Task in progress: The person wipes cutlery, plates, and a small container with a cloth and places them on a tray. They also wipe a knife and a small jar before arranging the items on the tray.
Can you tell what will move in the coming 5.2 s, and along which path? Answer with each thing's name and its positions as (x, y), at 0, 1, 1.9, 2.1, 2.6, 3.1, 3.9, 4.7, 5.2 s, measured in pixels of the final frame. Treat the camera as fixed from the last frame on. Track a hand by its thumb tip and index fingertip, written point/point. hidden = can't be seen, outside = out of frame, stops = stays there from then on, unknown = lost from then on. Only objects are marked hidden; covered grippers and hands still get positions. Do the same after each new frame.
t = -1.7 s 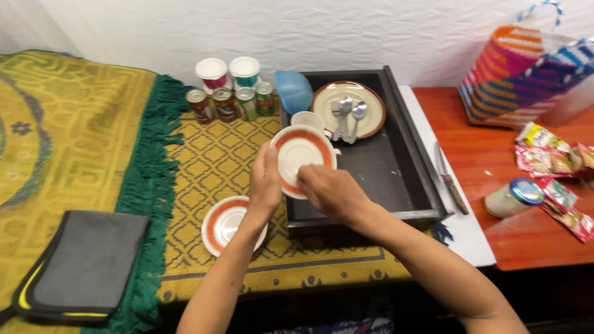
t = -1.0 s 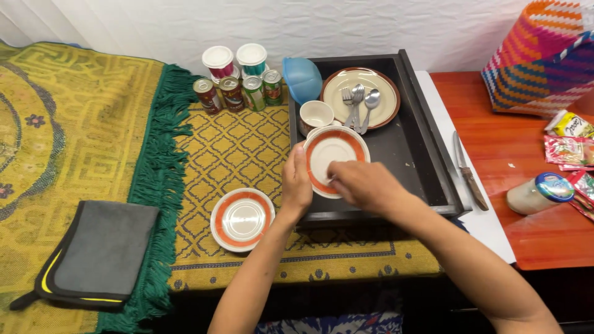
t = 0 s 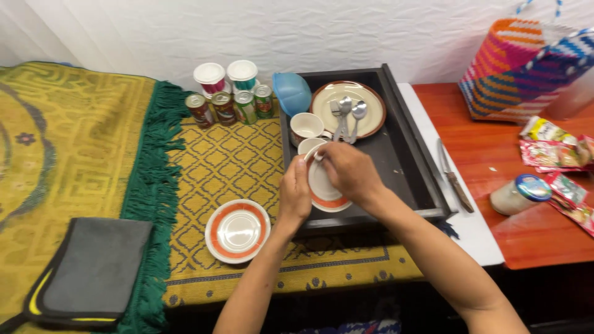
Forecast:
white saucer with orange band: (329, 177) (321, 176) (329, 180) (331, 182) (304, 169) (316, 178) (319, 174) (320, 181) (314, 172)
small white wiping cloth: (318, 156) (343, 173) (337, 152) (307, 163) (296, 205) (287, 167) (314, 207) (329, 172) (311, 196)
left hand: (298, 160)/(314, 159) (287, 160)/(303, 159) (297, 158)/(313, 162) (299, 158)/(313, 165) (264, 158)/(283, 156) (276, 160)/(294, 162) (279, 160)/(298, 159) (285, 161)/(303, 164) (275, 159)/(294, 158)
right hand: (323, 160)/(322, 152) (344, 174)/(345, 168) (338, 157)/(341, 151) (315, 170)/(313, 165) (303, 205)/(303, 197) (294, 176)/(295, 168) (318, 205)/(320, 197) (331, 174)/(334, 168) (318, 191)/(320, 185)

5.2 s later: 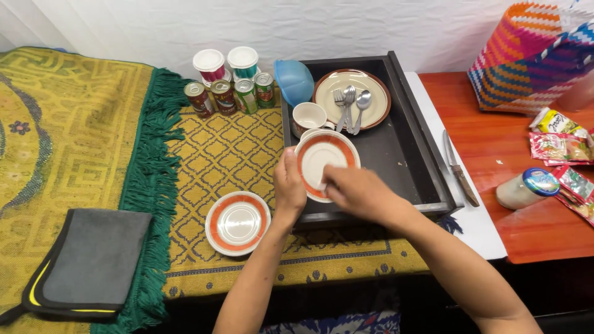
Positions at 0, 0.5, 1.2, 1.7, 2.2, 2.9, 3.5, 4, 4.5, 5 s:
small white wiping cloth: (324, 189) (319, 188) (355, 157) (345, 189) (294, 183) (344, 158) (329, 191) (350, 185) (347, 187) (344, 190)
left hand: (289, 151)/(307, 151) (290, 148)/(308, 149) (303, 151)/(320, 155) (294, 152)/(311, 153) (277, 152)/(295, 157) (291, 150)/(307, 156) (286, 150)/(304, 151) (298, 153)/(315, 159) (289, 153)/(306, 159) (297, 151)/(314, 157)
right hand: (331, 185)/(333, 178) (323, 190)/(324, 182) (357, 162)/(361, 158) (344, 185)/(346, 178) (298, 187)/(300, 178) (345, 166)/(349, 159) (335, 193)/(336, 187) (348, 188)/(352, 179) (336, 184)/(337, 175) (346, 190)/(345, 182)

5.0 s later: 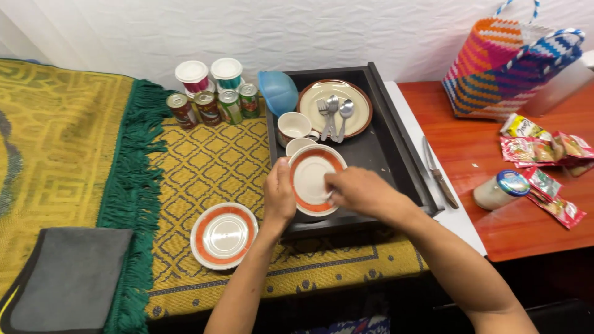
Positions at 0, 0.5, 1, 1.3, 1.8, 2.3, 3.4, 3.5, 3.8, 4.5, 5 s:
white saucer with orange band: (317, 180) (317, 181) (317, 175) (314, 174) (314, 176) (313, 178) (303, 171) (311, 172) (314, 177) (302, 157) (312, 158)
small white wiping cloth: (329, 196) (294, 170) (329, 198) (336, 176) (313, 159) (320, 197) (321, 157) (321, 152) (289, 156) (323, 179) (348, 123)
left hand: (282, 159)/(298, 165) (281, 157)/(294, 164) (279, 158)/(296, 160) (277, 159)/(294, 159) (279, 156)/(294, 165) (276, 161)/(294, 168) (262, 159)/(279, 160) (272, 156)/(288, 159) (277, 158)/(292, 161) (265, 157)/(273, 143) (279, 168)/(294, 165)
right hand: (331, 196)/(330, 188) (309, 182)/(300, 176) (333, 204)/(333, 195) (337, 181)/(339, 174) (318, 163)/(319, 157) (326, 196)/(326, 190) (313, 192)/(316, 182) (320, 162)/(323, 155) (302, 160)/(298, 155) (329, 174)/(320, 167) (343, 130)/(335, 122)

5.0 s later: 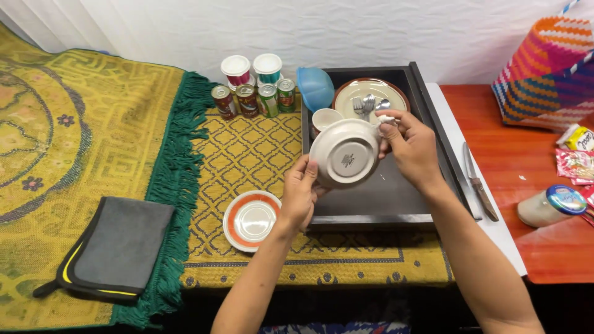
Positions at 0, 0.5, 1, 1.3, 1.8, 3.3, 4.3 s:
white saucer with orange band: (345, 154) (344, 155) (338, 160) (358, 184) (346, 165) (358, 171) (378, 160)
small white wiping cloth: (385, 121) (359, 177) (363, 141) (335, 160) (329, 172) (374, 162) (388, 192)
left hand: (312, 161)/(326, 159) (309, 165)/(321, 161) (306, 163)/(315, 165) (334, 169)/(345, 173) (319, 169)/(332, 169) (324, 169)/(335, 173) (352, 187)/(355, 183)
right hand: (379, 127)/(372, 119) (363, 180)/(361, 173) (363, 144)/(364, 140) (342, 154)/(343, 147) (332, 179)/(332, 173) (375, 166)/(377, 161) (386, 194)/(388, 190)

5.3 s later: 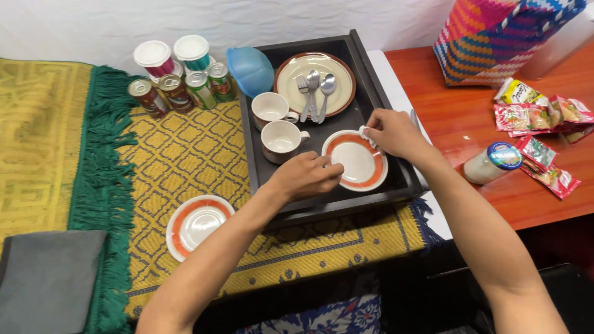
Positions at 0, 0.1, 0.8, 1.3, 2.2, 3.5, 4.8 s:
white saucer with orange band: (355, 161) (352, 156) (349, 152) (347, 145) stops
white saucer with orange band: (201, 229) (201, 229) (201, 229) (201, 229) (203, 219) (199, 191) (429, 135)
small white wiping cloth: (366, 134) (357, 128) (347, 127) (312, 119) (213, 192) (241, 175) (423, 131)
left hand: (330, 177)/(327, 175) (334, 174)/(333, 169) (327, 166)/(328, 163) (258, 182)/(262, 170) (176, 218)/(183, 218) (183, 170)/(203, 157) (402, 106)/(407, 116)
right hand: (365, 131)/(371, 131) (358, 127)/(364, 126) (352, 124)/(354, 117) (316, 120)/(320, 114) (227, 194)/(221, 187) (242, 178)/(244, 169) (423, 133)/(429, 123)

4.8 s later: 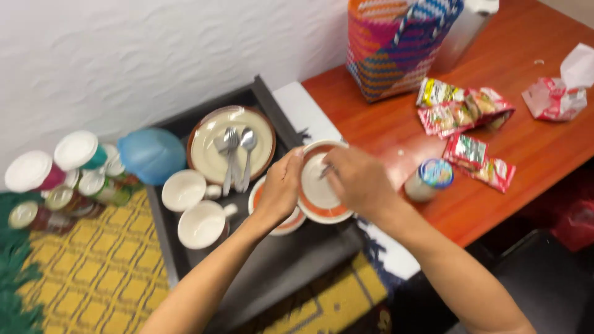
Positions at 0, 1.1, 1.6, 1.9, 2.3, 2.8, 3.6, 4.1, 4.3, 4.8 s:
white saucer with orange band: (326, 182) (472, 125) (466, 113) (464, 108) (446, 143) (412, 223) (418, 286) (407, 275) (388, 238) (375, 290)
small white wiping cloth: (326, 171) (562, 122) (543, 75) (496, 112) (546, 149) outside (475, 280) (457, 284) outside outside
left hand: (297, 152)/(312, 154) (492, 56)/(487, 71) (477, 42)/(472, 70) (479, 29)/(476, 55) (465, 71)/(455, 93) (413, 223)/(432, 215) outside/(452, 307) (437, 322)/(439, 281) (401, 326)/(415, 268) outside/(373, 329)
right hand: (327, 172)/(329, 162) (563, 122)/(570, 113) (546, 77)/(551, 66) (504, 113)/(498, 105) (485, 115)/(480, 107) outside (501, 274)/(481, 263) (491, 279)/(463, 261) outside outside

